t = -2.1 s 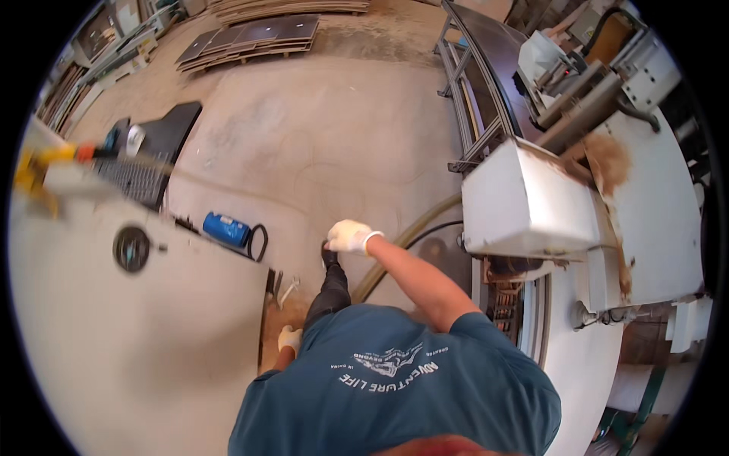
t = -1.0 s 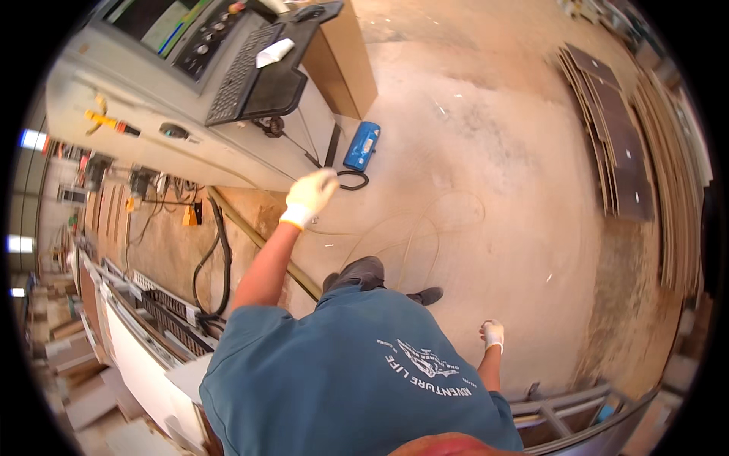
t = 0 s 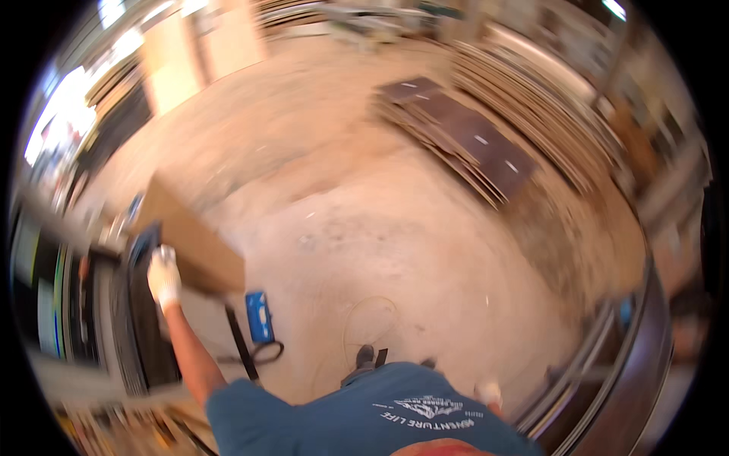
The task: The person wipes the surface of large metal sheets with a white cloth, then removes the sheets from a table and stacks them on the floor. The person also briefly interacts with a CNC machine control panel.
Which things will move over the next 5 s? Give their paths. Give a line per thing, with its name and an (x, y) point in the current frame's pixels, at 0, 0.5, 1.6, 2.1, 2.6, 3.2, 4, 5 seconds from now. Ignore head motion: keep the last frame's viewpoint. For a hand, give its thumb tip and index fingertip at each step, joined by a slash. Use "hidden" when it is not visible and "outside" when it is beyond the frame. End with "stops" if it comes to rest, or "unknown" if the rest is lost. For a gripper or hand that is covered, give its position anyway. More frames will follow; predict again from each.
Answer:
white roll of labels with backing paper: (166, 254) (504, 323) (589, 374) (596, 405) (601, 431) (580, 451) outside outside
left hand: (156, 260)/(154, 264) (511, 325)/(509, 321) (595, 372)/(590, 378) (600, 406)/(594, 410) (607, 432)/(598, 437) (580, 455)/outside outside outside
right hand: (460, 375)/(461, 373) (507, 330)/(509, 326) (588, 378)/(585, 376) (592, 414)/(591, 413) (604, 433)/(605, 438) (582, 455)/outside outside outside

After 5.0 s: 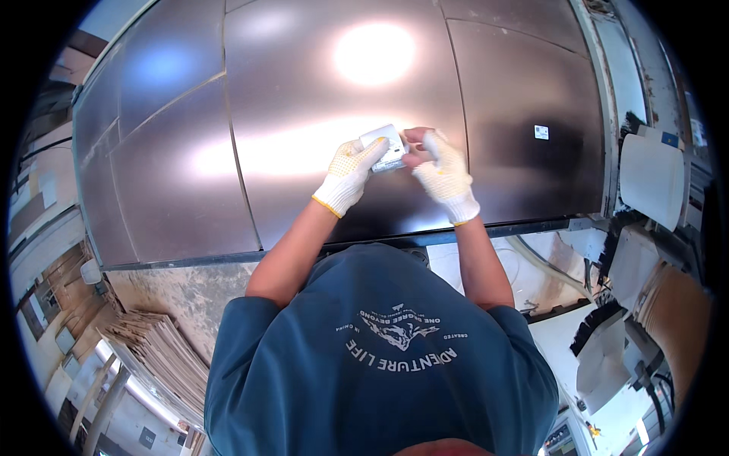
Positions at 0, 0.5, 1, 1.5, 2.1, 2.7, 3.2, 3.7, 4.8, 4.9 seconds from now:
white roll of labels with backing paper: (385, 148) (363, 125) (312, 73) (304, 79) (317, 68) (307, 101) (259, 167) (205, 225) (188, 197) (186, 197)
small white printed label: hidden (397, 114) outside outside outside outside stops
small white printed label: hidden hidden hidden hidden hidden hidden (242, 178) (347, 53) (353, 86) (353, 86)
left hand: (385, 140)/(392, 139) (347, 107)/(362, 109) (318, 78)/(312, 71) (312, 87)/(308, 77) (324, 77)/(324, 66) (298, 103)/(307, 96) (251, 153)/(268, 149) (190, 205)/(207, 210) (176, 198)/(185, 187) (173, 198)/(183, 188)
right hand: (410, 154)/(411, 134) (414, 126)/(417, 122) outside outside outside (340, 107)/(331, 90) (272, 176)/(268, 169) (360, 70)/(362, 73) (224, 171)/(223, 150) (212, 180)/(210, 158)

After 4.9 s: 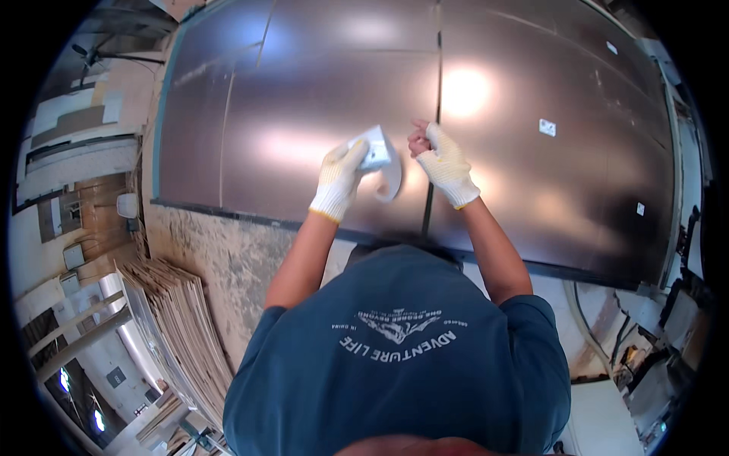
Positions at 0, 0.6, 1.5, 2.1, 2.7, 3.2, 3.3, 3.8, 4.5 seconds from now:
white roll of labels with backing paper: (374, 152) (341, 158) (292, 173) (295, 175) (288, 137) (265, 164) (263, 185) (260, 212) (209, 214)
small white printed label: hidden (333, 163) outside (352, 3) (336, 1) stops
small white printed label: hidden hidden hidden hidden hidden (236, 170) (239, 192) (225, 175) (213, 159)
left hand: (362, 145)/(369, 141) (342, 146)/(354, 146) (279, 168)/(295, 176) (283, 171)/(295, 181) (286, 140)/(293, 136) (260, 159)/(275, 156) (259, 177)/(274, 175) (242, 212)/(255, 210) (199, 195)/(218, 206)
right hand: (411, 148)/(411, 126) (352, 170)/(350, 164) (318, 1)/outside (366, 3)/outside (303, 49)/(315, 46) (268, 168)/(268, 158) (266, 191)/(267, 182) (265, 210)/(265, 209) (240, 152)/(241, 149)

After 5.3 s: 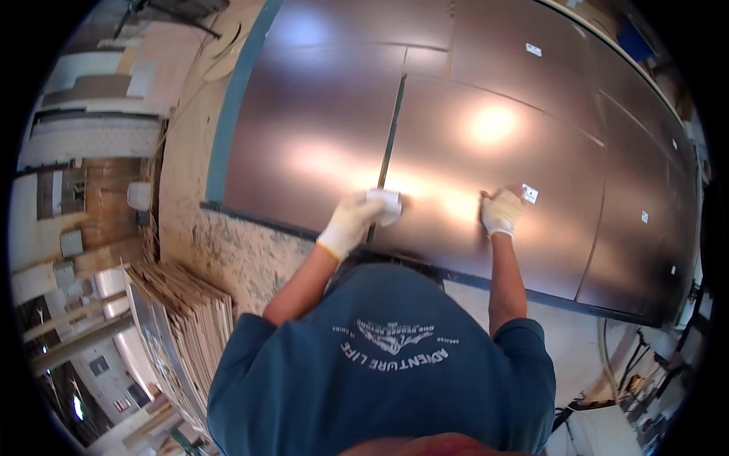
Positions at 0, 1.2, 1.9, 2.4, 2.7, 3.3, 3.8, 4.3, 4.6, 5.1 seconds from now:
white roll of labels with backing paper: (384, 205) (253, 170) (200, 219) (175, 226) (163, 199) (183, 102) outside outside outside (210, 17)
small white printed label: hidden (250, 182) (202, 226) (175, 232) (164, 201) (194, 91) (230, 56) (226, 52) (226, 48) (236, 4)
left hand: (382, 201)/(393, 196) (247, 169)/(262, 163) (196, 219)/(202, 211) (175, 227)/(180, 222) (170, 198)/(175, 195) (186, 92)/(186, 93) outside outside outside (219, 9)/(226, 3)
right hand: (487, 194)/(503, 195) (253, 181)/(253, 171) (202, 223)/(200, 217) (173, 232)/(171, 229) (154, 192)/(155, 191) (197, 91)/(199, 90) (231, 58)/(231, 58) (224, 54)/(225, 55) (226, 51)/(226, 51) (231, 10)/(237, 5)

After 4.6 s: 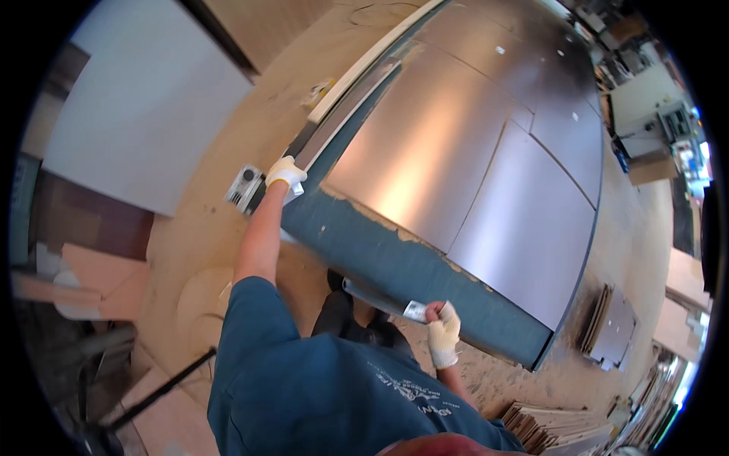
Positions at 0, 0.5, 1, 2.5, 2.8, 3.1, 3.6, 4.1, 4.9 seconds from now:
white roll of labels with backing paper: (295, 187) (251, 346) (258, 363) (247, 367) (259, 369) (268, 354) (338, 343) (449, 406) hidden
narrow brown panel strip: (345, 112) (272, 259) (252, 287) (260, 290) (270, 270) (281, 241) (506, 305) (532, 410) (553, 432)
small white printed label: (416, 311) (341, 266) (252, 216) (269, 281) (274, 285) (275, 273) (483, 328) (504, 418) (538, 430)
left hand: (301, 176)/(294, 166) (251, 322)/(237, 308) (254, 360)/(238, 343) (246, 351)/(234, 333) (258, 353)/(245, 337) (269, 340)/(257, 328) (353, 337)/(354, 323) (463, 406)/(464, 401) (560, 417)/(558, 415)
right hand: (429, 310)/(428, 310) (357, 279)/(353, 263) (261, 234)/(259, 220) (304, 189)/(302, 176) (279, 283)/(273, 283) (262, 284)/(264, 280) (471, 331)/(485, 333) (498, 420)/(504, 419) (539, 431)/(533, 431)

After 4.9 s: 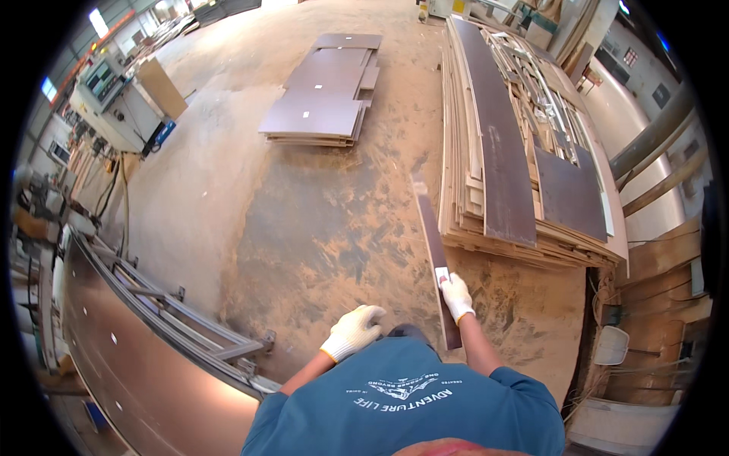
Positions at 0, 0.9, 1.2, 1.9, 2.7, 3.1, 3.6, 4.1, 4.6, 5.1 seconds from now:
white roll of labels with backing paper: hidden (325, 223) (329, 133) (356, 80) (379, 62) (384, 63) (389, 62) stops
narrow brown panel strip: (437, 260) (413, 85) (398, 63) (378, 43) (390, 49) (381, 62) (377, 66) (372, 68) (372, 69) (369, 62)
small white printed label: (442, 275) (416, 91) (401, 66) (382, 45) (392, 50) (382, 65) (378, 65) hidden hidden hidden
left hand: (380, 328)/(382, 316) (325, 221)/(324, 222) (329, 125)/(327, 127) (366, 78)/(363, 81) (379, 60)/(377, 65) (389, 62)/(388, 68) (394, 63)/(394, 68) (397, 61)/(397, 66) stops
right hand: (441, 277)/(445, 280) (414, 90)/(415, 92) (401, 65)/(400, 68) (381, 45)/(386, 47) (391, 49)/(392, 54) (381, 63)/(383, 66) (376, 64)/(380, 65) (369, 66)/(370, 67) (373, 58)/(374, 60) (378, 63)/(378, 64)

